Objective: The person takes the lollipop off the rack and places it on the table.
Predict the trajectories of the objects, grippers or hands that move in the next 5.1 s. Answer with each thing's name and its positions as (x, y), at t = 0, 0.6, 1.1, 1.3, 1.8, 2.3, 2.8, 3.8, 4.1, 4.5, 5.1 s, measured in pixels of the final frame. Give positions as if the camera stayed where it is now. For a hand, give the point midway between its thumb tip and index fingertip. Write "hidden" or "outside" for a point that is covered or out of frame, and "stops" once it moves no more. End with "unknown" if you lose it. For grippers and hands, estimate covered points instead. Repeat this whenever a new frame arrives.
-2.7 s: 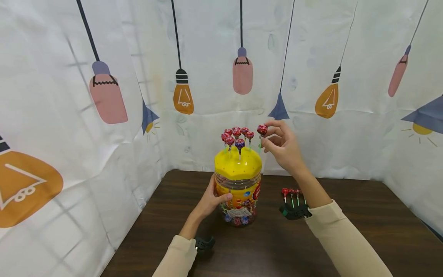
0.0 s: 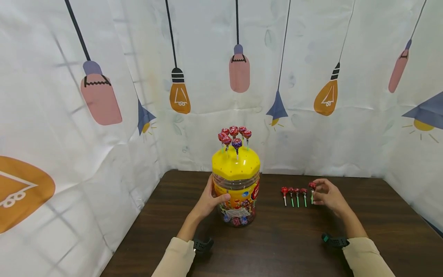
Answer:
purple lollipop with white stick: (237, 146) (237, 146) (237, 146) (237, 146) (237, 146) (237, 146) (237, 146) (237, 143) (248, 135) (267, 143) (300, 160)
right hand: (308, 189) (307, 192) (308, 195) (308, 196) (311, 189) (285, 172) (242, 151) (232, 139) (242, 133) (261, 142) (294, 158)

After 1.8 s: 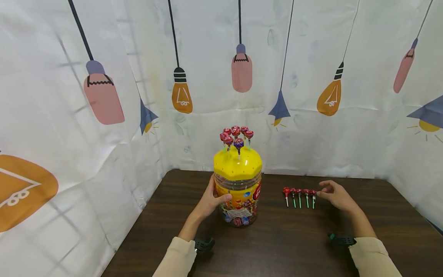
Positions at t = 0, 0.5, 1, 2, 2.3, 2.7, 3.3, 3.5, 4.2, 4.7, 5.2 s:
purple lollipop with white stick: (239, 146) (239, 146) (239, 146) (239, 143) (250, 135) (269, 143) (302, 161) (311, 166) (320, 180) (322, 189) (321, 193)
right hand: (314, 190) (287, 173) (244, 151) (234, 139) (244, 133) (263, 142) (296, 159) (305, 164) (314, 179) (316, 189) (316, 193)

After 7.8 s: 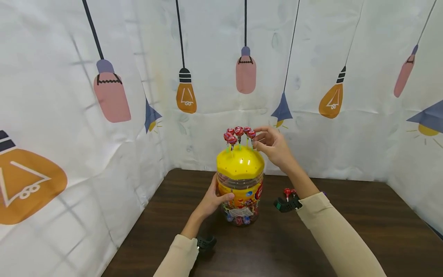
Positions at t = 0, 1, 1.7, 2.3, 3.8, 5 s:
pink-red lollipop with green stick: (252, 137) (256, 131) (275, 139) (296, 155) (288, 205) (288, 210)
right hand: (247, 137) (249, 129) (267, 136) (288, 154) (281, 204) (281, 210)

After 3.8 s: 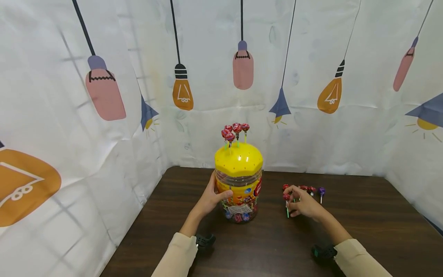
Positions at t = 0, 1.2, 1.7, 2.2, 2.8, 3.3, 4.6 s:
red lollipop with yellow stick: (245, 131) (245, 131) (245, 131) (245, 131) (245, 131) (246, 131) (279, 153)
right hand: (280, 200) (280, 207) (283, 199) (268, 155) (244, 129) (239, 130) (272, 151)

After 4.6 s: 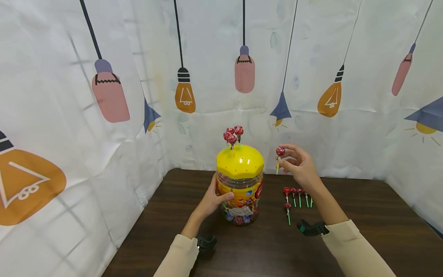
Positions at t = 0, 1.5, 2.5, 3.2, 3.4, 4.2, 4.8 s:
red lollipop with yellow stick: (280, 155) (297, 190) (297, 203) (297, 207) (297, 207) (299, 216) (299, 216)
right hand: (273, 154) (291, 192) (289, 205) (290, 210) (290, 210) (291, 199) (267, 161)

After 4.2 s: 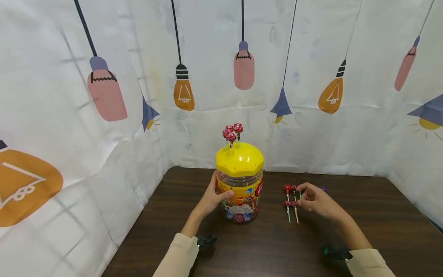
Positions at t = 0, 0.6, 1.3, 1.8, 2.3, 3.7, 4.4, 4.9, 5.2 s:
red-and-white lollipop with green stick: (238, 131) (238, 131) (238, 131) (238, 132) (240, 127) (269, 146) (290, 167) (303, 183) (307, 190)
right hand: (292, 197) (267, 160) (235, 131) (230, 131) (233, 126) (263, 146) (285, 166) (297, 183) (301, 189)

